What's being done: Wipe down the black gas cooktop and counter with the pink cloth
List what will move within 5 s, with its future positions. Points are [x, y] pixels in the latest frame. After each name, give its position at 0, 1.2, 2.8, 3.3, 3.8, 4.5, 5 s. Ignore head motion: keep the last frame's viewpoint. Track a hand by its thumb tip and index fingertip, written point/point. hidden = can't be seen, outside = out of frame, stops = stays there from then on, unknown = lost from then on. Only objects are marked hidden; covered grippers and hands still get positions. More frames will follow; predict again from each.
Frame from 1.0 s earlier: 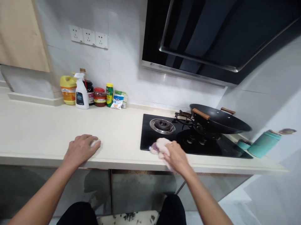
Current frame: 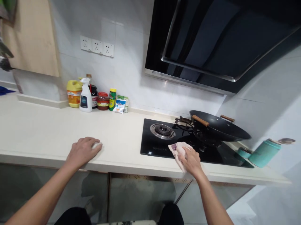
pink cloth with purple patch: [181, 153] [129, 152] [159, 121] [136, 117] [134, 126] [126, 154] [136, 123]
left hand: [99, 144]/[98, 143] [142, 159]/[142, 146] [165, 123]/[164, 120] [141, 120]/[141, 116] [141, 129]/[141, 125] [133, 160]/[138, 152] [142, 123]/[143, 121]
right hand: [180, 152]/[182, 147] [162, 127]/[160, 129] unknown

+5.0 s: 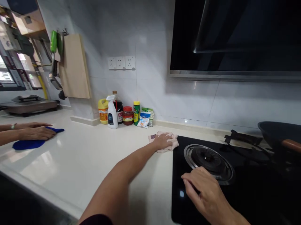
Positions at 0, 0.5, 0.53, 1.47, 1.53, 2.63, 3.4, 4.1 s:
pink cloth with purple patch: [164, 141] [159, 137] [158, 137] [93, 156] [86, 158] [153, 163] [139, 159] [127, 156]
right hand: [188, 180]/[182, 181] [187, 180]/[181, 180] [187, 180]/[181, 180] [192, 175]/[188, 175] [191, 175]/[188, 176] [192, 175]/[189, 176] [189, 182]/[187, 182] [188, 182]/[185, 184]

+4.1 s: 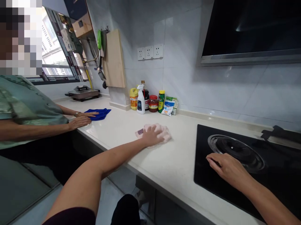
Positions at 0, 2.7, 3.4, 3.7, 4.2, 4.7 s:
pink cloth with purple patch: [154, 134] [121, 169] [98, 144] [103, 141] [127, 122] [170, 123]
left hand: [164, 139]/[162, 131] [125, 153]/[124, 155] [108, 142]/[100, 138] [114, 136]/[110, 131] [137, 120]/[135, 118] [178, 126]/[179, 123]
right hand: [209, 159]/[206, 161] [210, 159]/[207, 160] [205, 163]/[202, 162] [203, 168]/[198, 166] [200, 169]/[197, 169] [197, 168]/[200, 175]

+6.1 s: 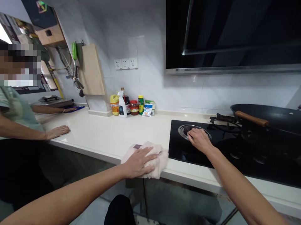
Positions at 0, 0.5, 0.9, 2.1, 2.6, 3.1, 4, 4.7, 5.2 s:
pink cloth with purple patch: [146, 160] [123, 143] [155, 167] [170, 126] [191, 120] [211, 129] [195, 144] [163, 157] [174, 168]
left hand: [153, 168]/[157, 156] [133, 141]/[135, 137] [160, 160]/[163, 159] [180, 122]/[177, 120] [202, 119]/[196, 117] [224, 130]/[217, 125] [211, 151]/[208, 142] [174, 163]/[176, 154] [186, 183]/[191, 166]
right hand: [189, 135]/[189, 138] [239, 173]/[237, 173] [239, 172]/[237, 172] unknown

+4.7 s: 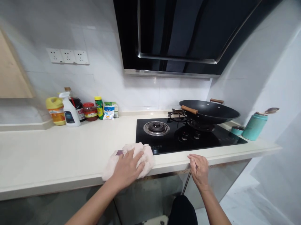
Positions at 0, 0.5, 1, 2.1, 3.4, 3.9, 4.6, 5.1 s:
pink cloth with purple patch: [130, 161] [142, 167] [144, 166] [72, 171] [215, 151] [221, 151] [132, 170] [49, 184]
left hand: [142, 162]/[143, 153] [154, 176]/[156, 159] [146, 179]/[150, 160] [58, 188]/[73, 172] [225, 156]/[223, 152] [229, 156]/[228, 152] [132, 180]/[135, 168] [47, 193]/[55, 179]
right hand: [192, 159]/[188, 157] [179, 164]/[175, 158] [153, 179]/[148, 161] [73, 179]/[72, 169] [227, 159]/[226, 149] unknown

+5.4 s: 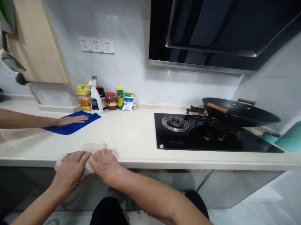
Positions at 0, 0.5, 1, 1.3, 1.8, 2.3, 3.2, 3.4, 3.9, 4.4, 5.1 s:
pink cloth with purple patch: [87, 158] [147, 157] [203, 157] [224, 157] [225, 157] [178, 156] [174, 142] [193, 136] [190, 124] [183, 129] [168, 138]
left hand: [85, 164]/[92, 155] [144, 162]/[150, 154] [206, 160]/[205, 159] [231, 162]/[229, 158] [224, 165]/[229, 155] [175, 158]/[178, 147] [157, 128]/[157, 128] [155, 125]/[155, 126] [159, 131]/[160, 131] [153, 120]/[155, 119] [145, 120]/[146, 119]
right hand: [93, 162]/[93, 157] [157, 164]/[153, 155] [210, 167]/[210, 156] [232, 166]/[235, 156] [234, 170]/[229, 154] [194, 161]/[187, 151] [177, 141]/[176, 136] [188, 135]/[190, 133] [187, 123]/[189, 122] unknown

